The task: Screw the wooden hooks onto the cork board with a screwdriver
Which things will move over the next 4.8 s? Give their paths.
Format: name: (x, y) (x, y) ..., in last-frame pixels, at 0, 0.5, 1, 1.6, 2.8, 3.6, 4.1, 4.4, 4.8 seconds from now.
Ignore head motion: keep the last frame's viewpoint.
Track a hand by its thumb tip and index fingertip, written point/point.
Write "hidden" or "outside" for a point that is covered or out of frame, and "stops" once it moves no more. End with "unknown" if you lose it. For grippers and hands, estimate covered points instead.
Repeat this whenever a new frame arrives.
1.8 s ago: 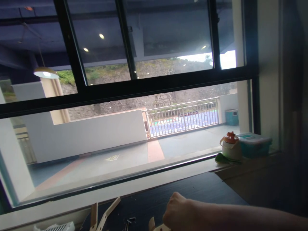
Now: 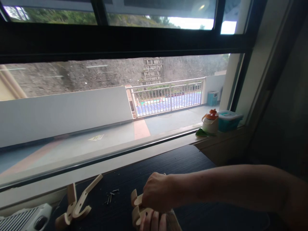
right hand: (156, 201)/(154, 208) (154, 202)/(153, 199) (147, 196)/(153, 192) (160, 200)/(160, 199) (157, 199)/(158, 205) (156, 198)/(157, 201) (157, 198)/(155, 203) (153, 197)/(156, 195) (158, 197)/(157, 201)

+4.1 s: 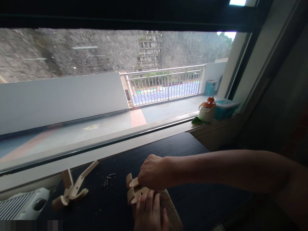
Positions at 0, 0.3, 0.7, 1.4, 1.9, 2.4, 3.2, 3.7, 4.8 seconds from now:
black-handled screwdriver: hidden hidden hidden hidden hidden (154, 180) (164, 170) (164, 170) (137, 196)
left hand: (158, 208)/(158, 195) (159, 208)/(159, 195) (159, 209)/(159, 195) (161, 209)/(159, 195) (159, 208)/(159, 194) (159, 209)/(158, 195) (171, 228)/(169, 205) (171, 227)/(168, 204) (134, 202)/(131, 191)
right hand: (150, 181)/(149, 186) (147, 180)/(150, 179) (151, 181)/(151, 184) unknown

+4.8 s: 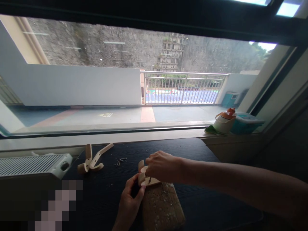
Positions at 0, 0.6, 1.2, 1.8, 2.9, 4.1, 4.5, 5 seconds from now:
right hand: (152, 172)/(153, 174) (152, 173)/(144, 174) (151, 174)/(146, 176) (150, 173)/(148, 176) (149, 173)/(146, 175) (148, 174)/(149, 176) (149, 173)/(149, 174) (148, 173)/(148, 173)

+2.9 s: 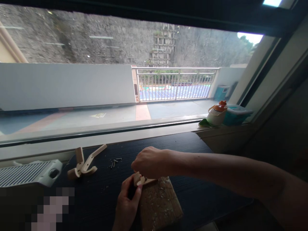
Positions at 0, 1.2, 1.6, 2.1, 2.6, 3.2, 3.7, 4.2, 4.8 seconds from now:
black-handled screwdriver: hidden hidden hidden hidden (154, 156) (166, 158) (166, 160) (169, 160) (158, 166)
right hand: (143, 173)/(140, 174) (143, 173)/(144, 176) (143, 173)/(143, 174) (142, 173)/(142, 172) (156, 155)/(158, 156) (172, 160)/(168, 157) (171, 161)/(168, 159) (176, 159)/(172, 158) (158, 168)/(156, 164)

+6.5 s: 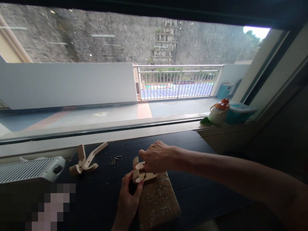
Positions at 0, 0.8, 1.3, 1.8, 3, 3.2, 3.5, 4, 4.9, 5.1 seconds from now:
black-handled screwdriver: (145, 171) (147, 174) (146, 174) (146, 173) (146, 171) (146, 173) (146, 172) (146, 173) (151, 156) (156, 162)
right hand: (142, 170)/(144, 158) (143, 167)/(139, 167) (137, 163)/(143, 160) (138, 162)/(146, 161) (139, 162)/(149, 160) (144, 169)/(142, 170) (138, 161)/(145, 160) (139, 165)/(142, 165) (147, 151)/(153, 152) (153, 156)/(158, 157)

